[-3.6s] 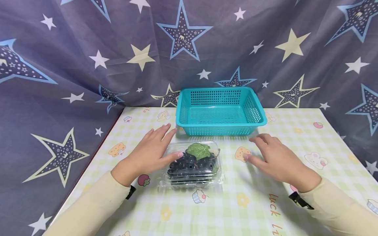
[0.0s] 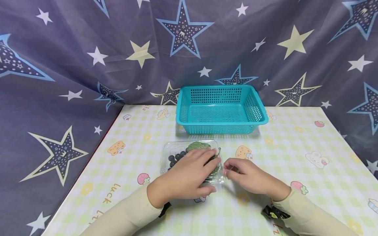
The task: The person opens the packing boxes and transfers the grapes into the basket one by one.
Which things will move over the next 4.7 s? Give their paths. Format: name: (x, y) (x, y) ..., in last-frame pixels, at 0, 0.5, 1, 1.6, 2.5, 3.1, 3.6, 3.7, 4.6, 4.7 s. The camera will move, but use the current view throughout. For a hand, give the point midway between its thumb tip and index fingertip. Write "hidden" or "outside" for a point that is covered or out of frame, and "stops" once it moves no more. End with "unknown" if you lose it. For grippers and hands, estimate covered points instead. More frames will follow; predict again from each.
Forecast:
left hand: (212, 172) (211, 172) (212, 171) (212, 171) (211, 171) (206, 172) (200, 172) (199, 173) (188, 174) (187, 174)
right hand: (218, 170) (220, 176) (222, 180) (221, 183) stops

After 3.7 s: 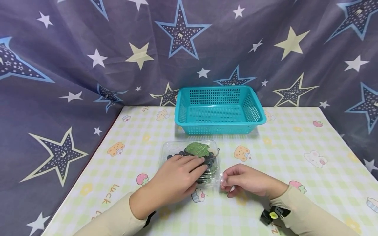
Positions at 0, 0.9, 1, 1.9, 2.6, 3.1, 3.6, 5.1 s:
left hand: (197, 172) (186, 174) (185, 174) (176, 173) (171, 171) (171, 169) (170, 168) (171, 155)

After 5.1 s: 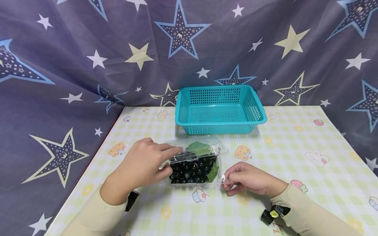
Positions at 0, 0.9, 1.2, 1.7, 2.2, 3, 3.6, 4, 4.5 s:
clear plastic clamshell box: (191, 162) (192, 159) (192, 157) (192, 154) (192, 152) stops
left hand: (172, 155) (168, 135) (166, 129) (166, 124) (160, 119) (151, 116) (153, 120) stops
right hand: (222, 184) (222, 184) (222, 184) (221, 184) (222, 183) (217, 157) (215, 152) (216, 151) (211, 149)

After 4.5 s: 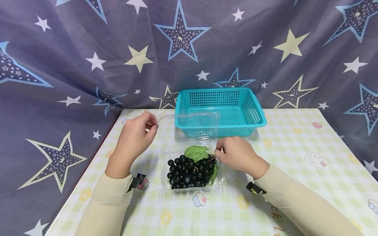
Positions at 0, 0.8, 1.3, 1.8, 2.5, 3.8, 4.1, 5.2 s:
bunch of black grapes with leaves: (191, 170) (192, 169) (192, 168) (195, 165) (203, 163) (222, 148) (228, 143) (243, 111)
right hand: (211, 152) (203, 150) (202, 147) (203, 145) (206, 138) (227, 117) (234, 107) (249, 68)

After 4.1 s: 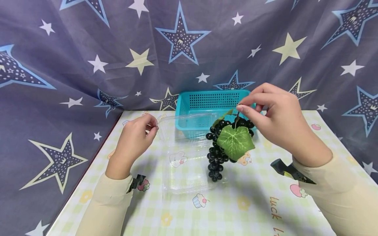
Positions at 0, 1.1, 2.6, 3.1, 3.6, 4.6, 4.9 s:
bunch of black grapes with leaves: (228, 144) (243, 112) (220, 109) (221, 115) (222, 118) (224, 119) (226, 118)
right hand: (234, 109) (248, 71) (213, 76) (214, 89) (214, 101) (225, 116) (231, 117)

